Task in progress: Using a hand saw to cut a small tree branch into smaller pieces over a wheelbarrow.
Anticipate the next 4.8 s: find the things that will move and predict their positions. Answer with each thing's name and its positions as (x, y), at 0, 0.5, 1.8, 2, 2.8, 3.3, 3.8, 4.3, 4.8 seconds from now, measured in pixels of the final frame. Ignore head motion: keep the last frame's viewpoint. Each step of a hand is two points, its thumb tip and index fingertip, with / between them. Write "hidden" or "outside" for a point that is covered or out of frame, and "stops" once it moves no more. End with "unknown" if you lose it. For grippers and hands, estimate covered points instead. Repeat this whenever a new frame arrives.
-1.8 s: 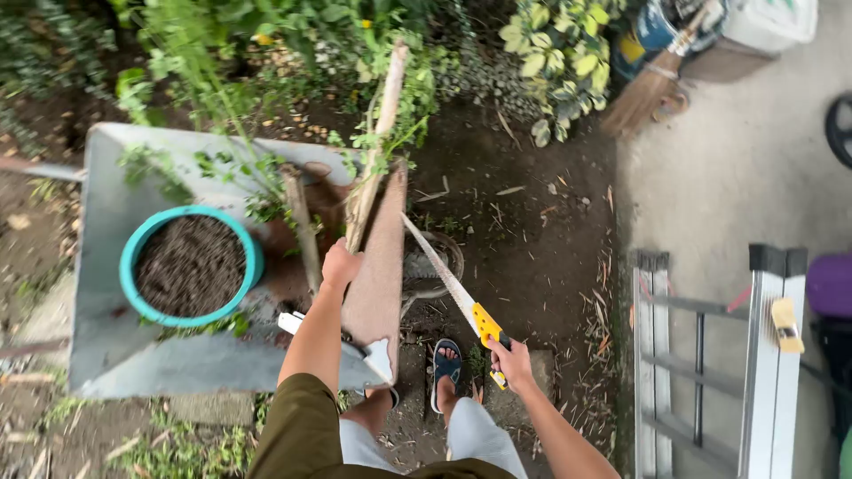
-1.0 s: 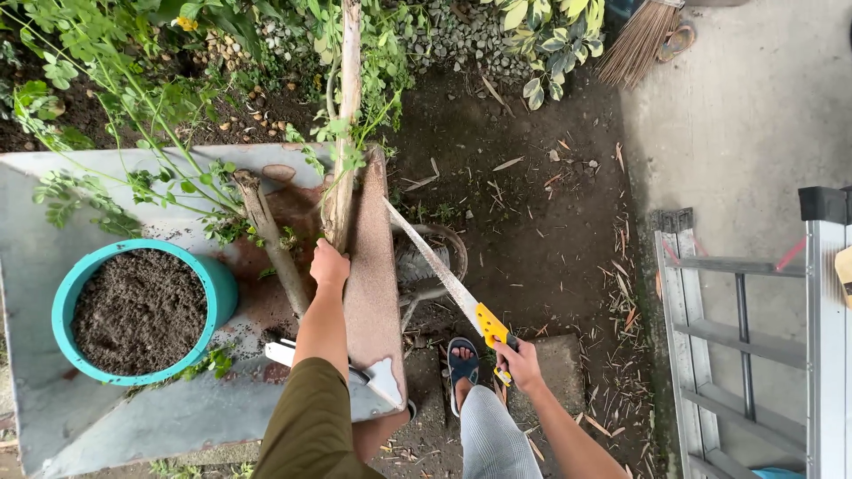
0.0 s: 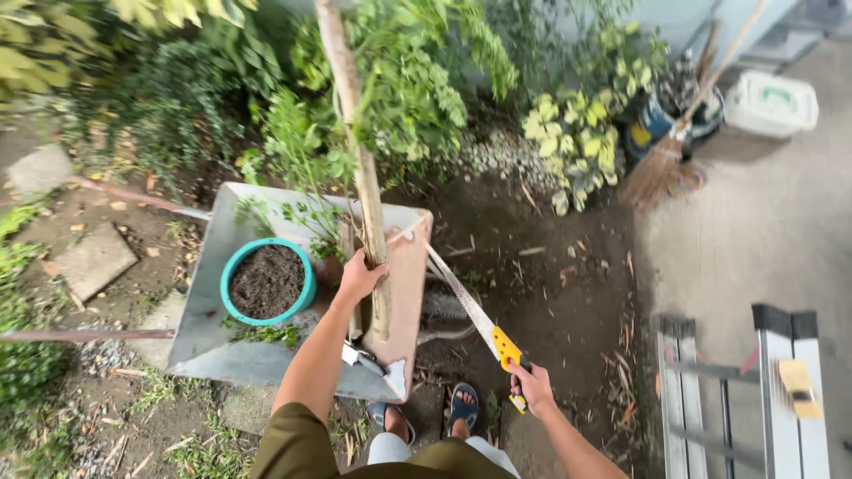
hand saw with yellow and black handle: (482, 321) (453, 279) (473, 257) (492, 248) (493, 174) (426, 186) (464, 110) (496, 74) (473, 128)
long leafy tree branch: (359, 153) (177, 229) (105, 474) (173, 432) (371, 436) (365, 374) (435, 326) (482, 308) (482, 304)
left hand: (386, 266)/(373, 253) (346, 298)/(328, 282) (315, 388)/(300, 367) (365, 360)/(343, 339) (484, 287)/(451, 275) (482, 243)/(449, 232) (481, 189)/(471, 188) (496, 183)/(481, 185) (481, 207)/(466, 215)
right hand: (509, 363)/(509, 371) (483, 327)/(486, 332) (488, 310)/(492, 310) (506, 302)/(508, 297) (527, 236)/(519, 225) (489, 218)/(465, 162) (513, 144)/(504, 135) (529, 102)/(527, 104) (489, 154)/(491, 152)

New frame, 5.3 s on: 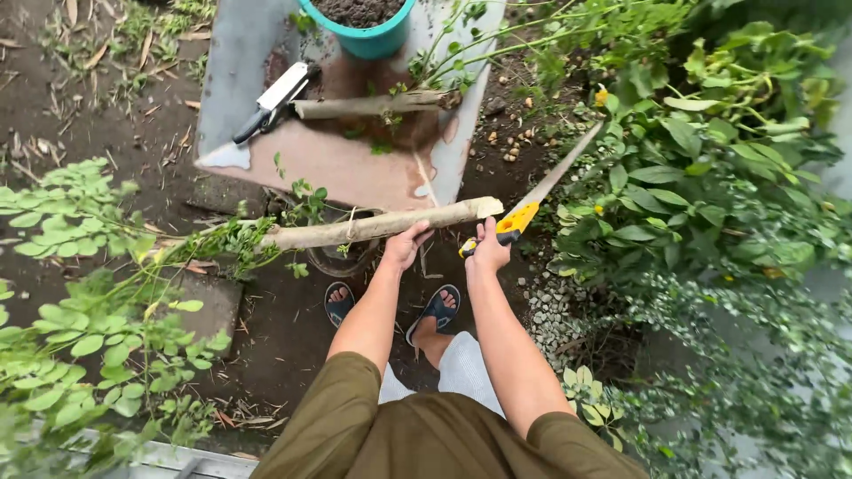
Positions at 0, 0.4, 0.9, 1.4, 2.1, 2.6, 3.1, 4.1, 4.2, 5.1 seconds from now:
hand saw with yellow and black handle: (535, 197) (513, 207) (497, 219) (500, 208) (502, 205) (523, 231) (492, 234) (495, 241) (499, 237) (493, 242)
long leafy tree branch: (293, 238) (302, 241) (305, 240) (314, 241) (322, 230) stops
left hand: (424, 222)/(421, 210) (431, 224)/(423, 208) (427, 227)/(424, 222) (412, 216)/(415, 223) (440, 229)/(450, 205) (444, 226)/(454, 211) (448, 225)/(451, 209) (453, 229)/(453, 213) (455, 227)/(455, 217) (449, 230)/(449, 216)
right hand: (491, 219)/(501, 223) (488, 211)/(490, 217) (479, 210)/(480, 218) (475, 205)/(479, 210) (478, 213)/(483, 214) (499, 280)/(508, 274) (484, 279)/(495, 271) (488, 284)/(499, 275) (487, 285)/(498, 276) (487, 292)/(497, 282)

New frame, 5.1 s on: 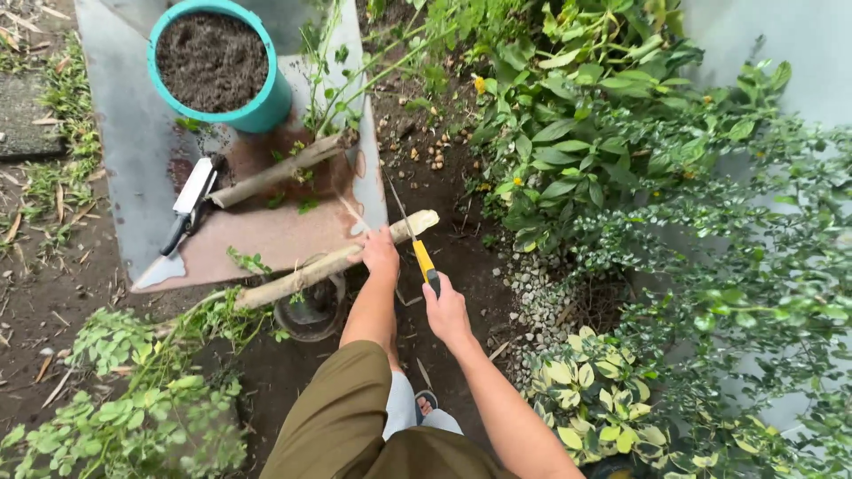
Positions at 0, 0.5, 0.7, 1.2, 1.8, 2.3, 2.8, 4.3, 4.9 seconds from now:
left hand: (386, 245)/(381, 232) (390, 245)/(388, 227) (391, 246)/(389, 229) (390, 249)/(389, 229) (389, 248)/(388, 229) (391, 248)/(389, 229) (392, 247)/(391, 232) (404, 238)/(394, 224) (403, 241)/(389, 228)

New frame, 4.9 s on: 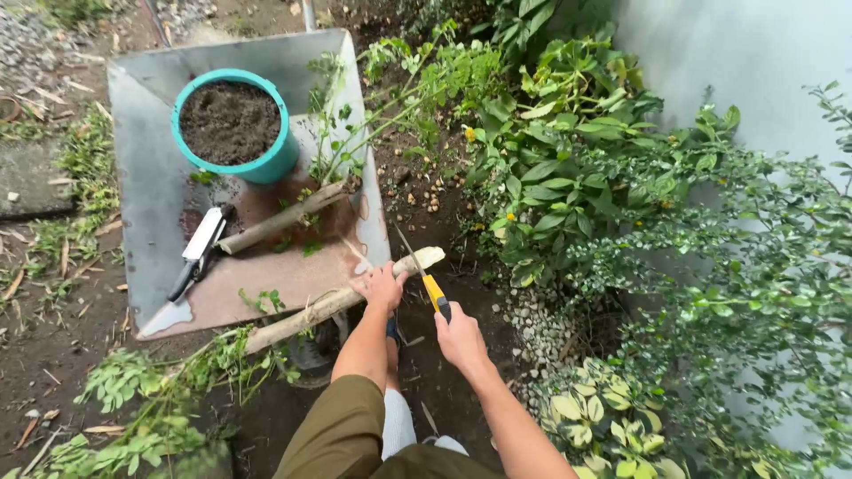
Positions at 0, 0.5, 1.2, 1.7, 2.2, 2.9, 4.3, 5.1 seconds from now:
hand saw with yellow and black handle: (425, 275) (417, 270) (416, 271) (410, 258) (415, 269) (421, 265) (421, 273) (426, 283)
right hand: (438, 313)/(446, 308) (424, 306)/(433, 302) (428, 306)/(436, 302) (414, 280)/(424, 279) (426, 306)/(436, 303) (429, 298)/(439, 296) (431, 307)/(440, 306) (439, 322)/(448, 320)

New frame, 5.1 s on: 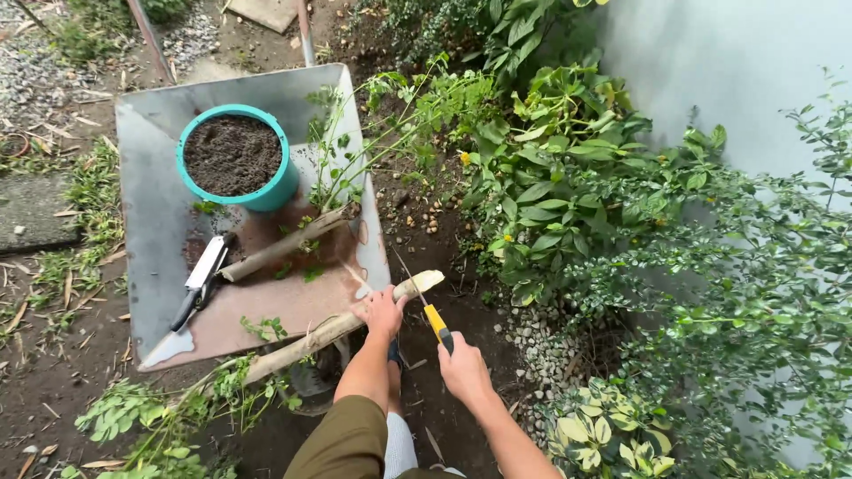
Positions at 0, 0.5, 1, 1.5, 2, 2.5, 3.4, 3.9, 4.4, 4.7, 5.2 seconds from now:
hand saw with yellow and black handle: (426, 305) (410, 275) (417, 289) (411, 280) (417, 301) (406, 277) (415, 286) (413, 285) (414, 291) (404, 270) (416, 299)
right hand: (440, 344)/(448, 342) (416, 302)/(425, 300) (427, 324)/(435, 322) (421, 314)/(430, 312) (431, 339)/(439, 336) (411, 296)/(419, 295) (424, 318)/(432, 315) (421, 322)/(429, 319) (427, 328)/(436, 325) (410, 292)/(417, 291) (429, 342)/(438, 336)

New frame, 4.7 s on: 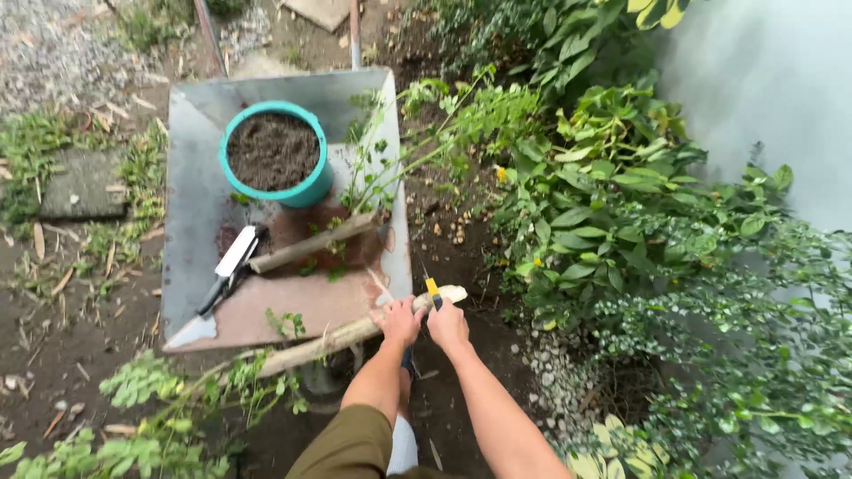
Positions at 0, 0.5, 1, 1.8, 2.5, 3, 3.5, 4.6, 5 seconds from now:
hand saw with yellow and black handle: (430, 282) (441, 315) (440, 308) (441, 331) (430, 295) (438, 319) (439, 320) (442, 325) (429, 289)
right hand: (434, 306)/(441, 305) (450, 361)/(459, 355) (450, 347)/(457, 345) (454, 377)/(461, 371) (432, 315)/(440, 315) (449, 363)/(457, 357) (451, 361)/(457, 355) (455, 367)/(463, 360) (433, 320)/(441, 313)

